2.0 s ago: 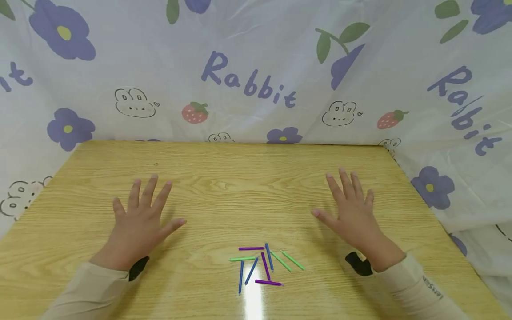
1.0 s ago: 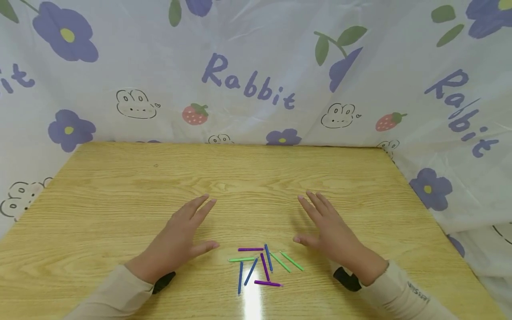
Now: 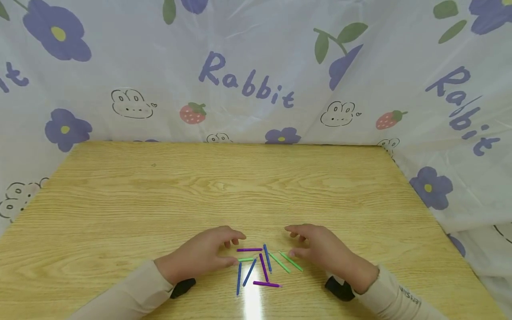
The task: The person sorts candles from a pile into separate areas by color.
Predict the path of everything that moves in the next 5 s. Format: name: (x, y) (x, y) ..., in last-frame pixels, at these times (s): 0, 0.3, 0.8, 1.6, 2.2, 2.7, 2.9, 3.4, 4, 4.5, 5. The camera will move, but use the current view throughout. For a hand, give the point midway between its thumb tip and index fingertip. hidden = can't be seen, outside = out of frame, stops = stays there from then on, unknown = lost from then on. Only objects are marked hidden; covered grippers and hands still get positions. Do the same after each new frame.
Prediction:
green candle: (292, 262) (292, 262) (292, 262) (290, 258) (286, 217) (279, 193) (275, 188) (267, 177) (261, 172) (259, 173) (258, 175)
left hand: (236, 247) (234, 251) (233, 253) (227, 256) stops
right hand: (279, 238) (279, 246) (279, 255) (284, 256) (280, 217) (272, 193) (269, 187) (261, 176) (256, 171) (253, 172) (252, 175)

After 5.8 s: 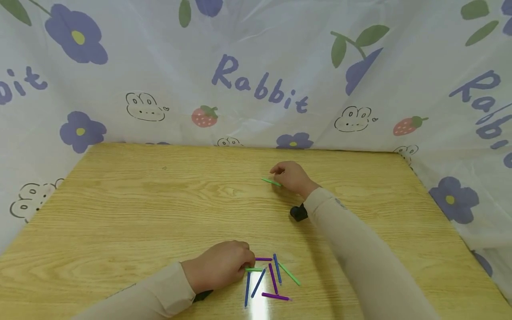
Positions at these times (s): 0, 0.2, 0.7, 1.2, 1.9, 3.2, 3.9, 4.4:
green candle: (251, 269) (251, 269) (251, 269) (251, 269) (251, 269) (249, 265) (251, 239) (251, 214)
left hand: (239, 266) (239, 266) (240, 266) (238, 267) (237, 267) (236, 263) (240, 238) (241, 214)
right hand: (265, 174) (265, 175) (271, 193) (277, 219) (281, 256) (282, 272) stops

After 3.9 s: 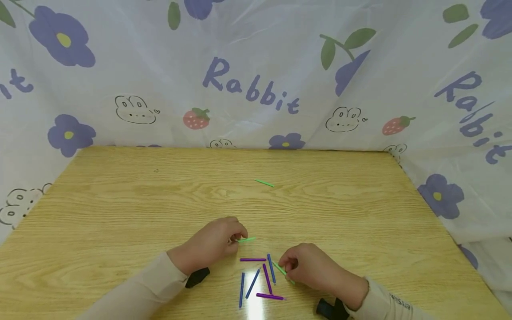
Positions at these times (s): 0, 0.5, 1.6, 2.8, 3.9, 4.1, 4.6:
green candle: (244, 240) (244, 215) (243, 184) (248, 182) stops
left hand: (234, 239) (234, 215) (234, 186) (240, 184) stops

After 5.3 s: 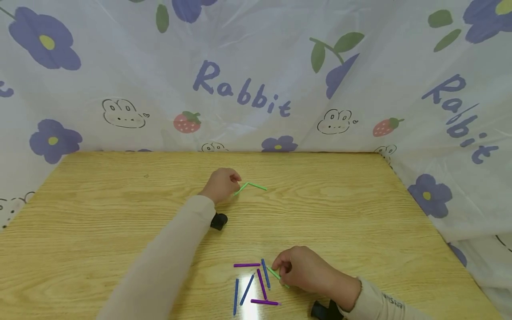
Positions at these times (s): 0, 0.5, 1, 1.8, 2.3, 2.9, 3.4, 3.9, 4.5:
green candle: (277, 276) (277, 276) (277, 276) (277, 276) (277, 276) (277, 276) (277, 276) (278, 274) (281, 264)
left hand: (233, 183) (231, 183) (229, 198) (232, 231) (236, 255) (234, 274) (229, 283) stops
right hand: (270, 275) (269, 275) (268, 275) (269, 275) (269, 275) (269, 275) (270, 276) (273, 273) (276, 265)

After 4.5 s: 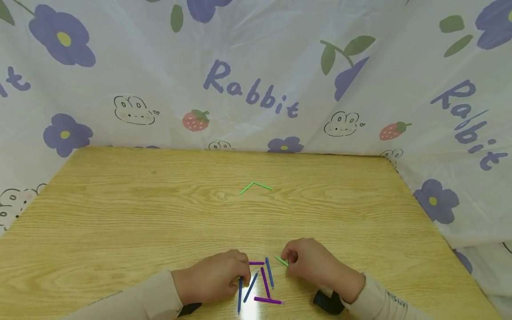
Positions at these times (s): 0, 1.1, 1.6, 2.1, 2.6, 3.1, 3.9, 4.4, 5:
green candle: (286, 263) (275, 201) (270, 189) (263, 188) (258, 190) stops
right hand: (281, 264) (270, 202) (264, 189) (258, 187) (254, 189) (252, 192) (251, 193) (252, 192) (257, 186)

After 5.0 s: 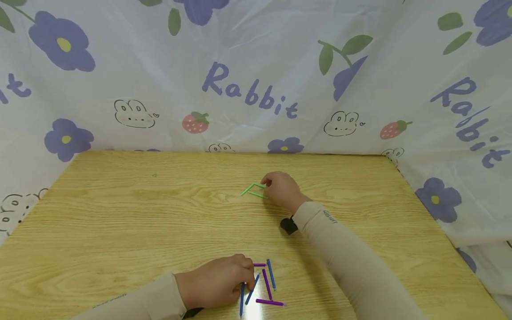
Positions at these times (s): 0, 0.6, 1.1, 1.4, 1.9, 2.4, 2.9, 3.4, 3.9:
right hand: (257, 187) (267, 186) (271, 195) (271, 199) (272, 213) (270, 230) (268, 248) (265, 262) (263, 268)

